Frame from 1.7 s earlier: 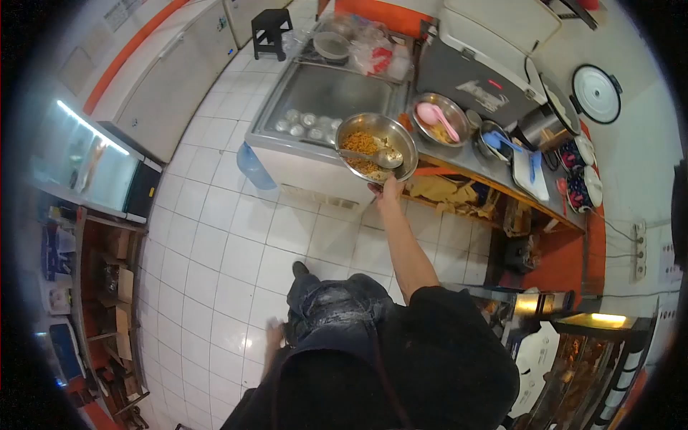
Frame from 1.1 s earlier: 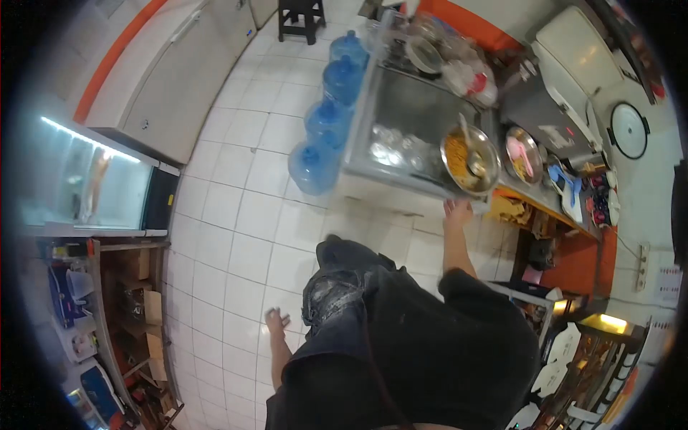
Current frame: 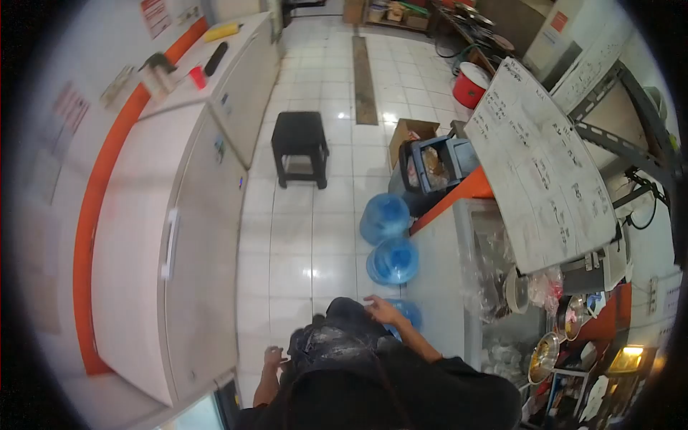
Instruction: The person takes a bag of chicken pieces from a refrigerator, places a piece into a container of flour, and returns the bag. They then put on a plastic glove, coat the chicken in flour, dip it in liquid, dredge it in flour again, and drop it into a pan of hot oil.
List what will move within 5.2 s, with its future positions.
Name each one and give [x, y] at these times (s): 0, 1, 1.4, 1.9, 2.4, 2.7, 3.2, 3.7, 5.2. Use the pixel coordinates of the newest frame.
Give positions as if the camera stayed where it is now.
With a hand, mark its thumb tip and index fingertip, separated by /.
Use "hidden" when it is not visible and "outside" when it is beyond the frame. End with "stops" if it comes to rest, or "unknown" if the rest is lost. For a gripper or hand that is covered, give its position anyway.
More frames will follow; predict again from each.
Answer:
left hand: [283, 348]/[278, 346] [307, 130]/[304, 131] [327, 57]/[323, 59] [325, 70]/[325, 73] [308, 19]/[303, 20] [298, 5]/[290, 8] outside outside outside
right hand: [366, 307]/[365, 298] [388, 114]/[388, 118] [396, 97]/[396, 100] [384, 42]/[384, 44] [359, 31]/[360, 35] [350, 20]/[350, 23] [326, 12]/[326, 14] [315, 7]/[314, 9] outside

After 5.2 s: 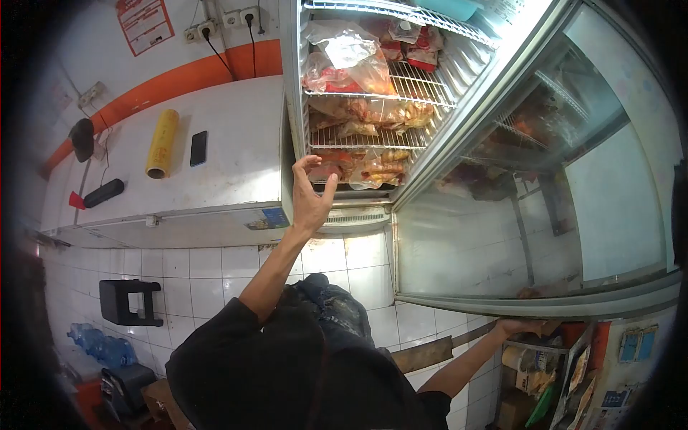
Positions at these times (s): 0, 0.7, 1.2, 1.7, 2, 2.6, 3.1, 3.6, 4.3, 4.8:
glass refrigerator door: [532, 188] [534, 189] [542, 201] [529, 197] [509, 180] [386, 99] [375, 128] stops
clear and orange plastic bag of chicken: [353, 60] [356, 57] [365, 62] [292, 93] [234, 124] [282, 255] [470, 355] [540, 407] outside outside
left hand: [333, 176]/[317, 158] [361, 62]/[345, 60] [344, 45]/[348, 34] [268, 81]/[290, 70] [208, 120]/[228, 106] [311, 246]/[318, 239] [447, 321]/[459, 312] [542, 379]/[537, 386] [551, 428]/[547, 426] outside/[554, 429]
right hand: [543, 326]/[548, 294] [541, 329]/[545, 295] [530, 332]/[538, 303] [496, 335]/[507, 298] [443, 296]/[455, 272] [327, 320]/[348, 285] [462, 397]/[470, 391] [532, 416]/[533, 415] outside outside

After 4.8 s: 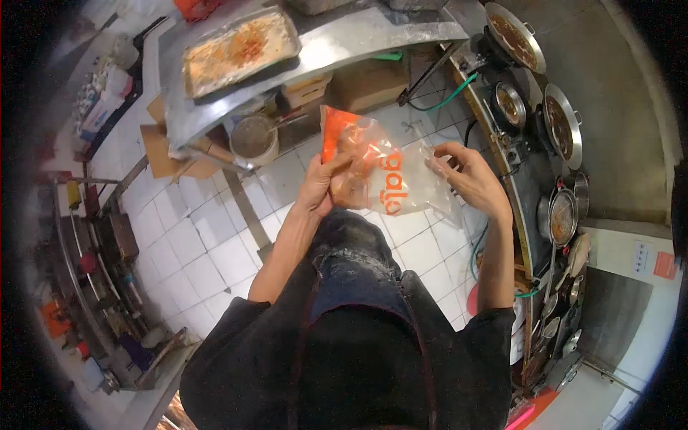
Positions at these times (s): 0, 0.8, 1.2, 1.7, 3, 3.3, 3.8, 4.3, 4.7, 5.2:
clear and orange plastic bag of chicken: [382, 170] [422, 13] outside outside [393, 15] [382, 28] [356, 61] [283, 249] [291, 389] outside
left hand: [349, 155]/[350, 141] [408, 5]/[398, 8] outside outside [361, 8]/[354, 9] unknown
right hand: [430, 161]/[430, 151] [440, 13]/[435, 6] outside outside outside outside [415, 42]/[388, 33] [287, 224]/[269, 221] [290, 378]/[276, 385] outside

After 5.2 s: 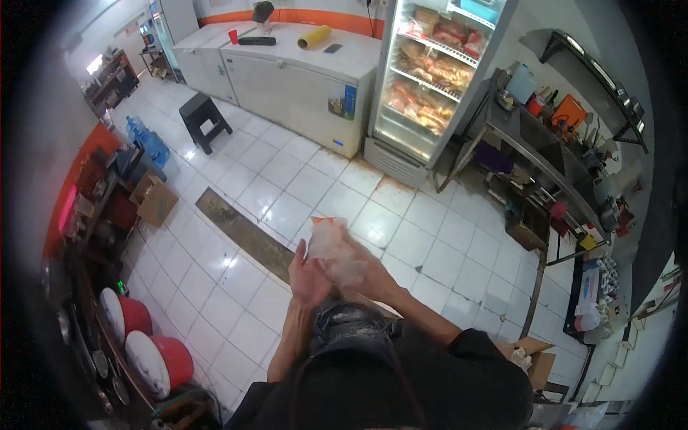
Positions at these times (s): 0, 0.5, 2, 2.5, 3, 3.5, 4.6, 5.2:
glass refrigerator door: [433, 70] [433, 70] [493, 89] [509, 99] [449, 37] [444, 56] stops
clear and orange plastic bag of chicken: [333, 253] [334, 128] [385, 18] [423, 28] hidden hidden hidden hidden
left hand: [301, 242]/[329, 231] [327, 130]/[329, 126] [376, 21]/[386, 14] [421, 31]/[422, 31] outside [414, 93]/[425, 87] [426, 418]/[439, 419] [415, 419]/[422, 414]
right hand: [334, 277]/[340, 235] [331, 134]/[339, 124] [373, 59]/[393, 61] [375, 74]/[389, 73] [364, 42]/[382, 42] [357, 138]/[365, 155] outside outside

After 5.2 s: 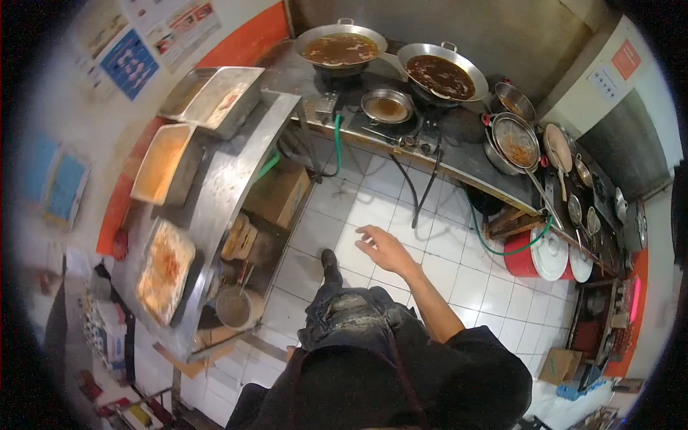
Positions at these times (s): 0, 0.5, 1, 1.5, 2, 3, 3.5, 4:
clear plastic glove: hidden hidden hidden hidden hidden [269, 127] [282, 96] [291, 73]
left hand: [302, 343]/[295, 345] [290, 168]/[290, 166] [333, 75]/[331, 65] [336, 46]/[331, 44] [282, 107]/[279, 106] [267, 124]/[265, 120] [271, 92]/[271, 95] [274, 73]/[271, 81]
right hand: [361, 243]/[362, 232] [354, 183]/[359, 180] [371, 152]/[375, 153] [345, 138]/[351, 140] [312, 126]/[313, 129] [279, 124]/[281, 123] [290, 88]/[292, 93] [294, 73]/[295, 77]

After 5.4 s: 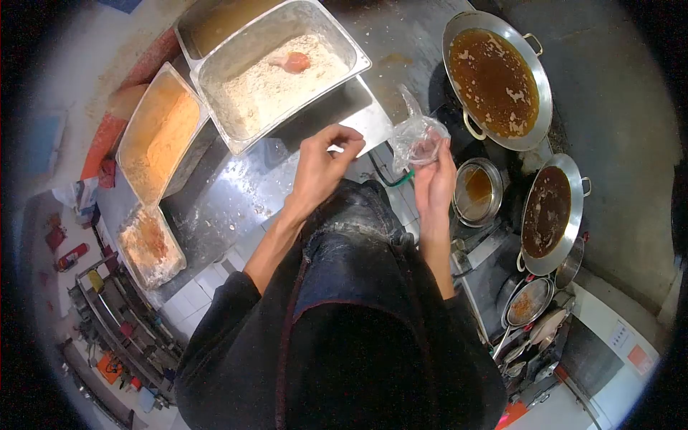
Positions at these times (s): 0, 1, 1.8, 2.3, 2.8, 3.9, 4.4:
clear plastic glove: [417, 138] [414, 145] [386, 128] [412, 142] [402, 131] [388, 133] [289, 69]
left hand: [366, 152]/[360, 140] [401, 181]/[406, 171] [384, 171]/[404, 153] [400, 201]/[407, 189] [375, 149]/[375, 140] [383, 188]/[377, 178] [220, 116]/[205, 112]
right hand: [447, 142]/[427, 131] [431, 151]/[423, 132] [386, 158]/[385, 149] [448, 122]/[423, 106] [403, 128]/[400, 103] [440, 106]/[393, 71] [257, 79]/[278, 51]

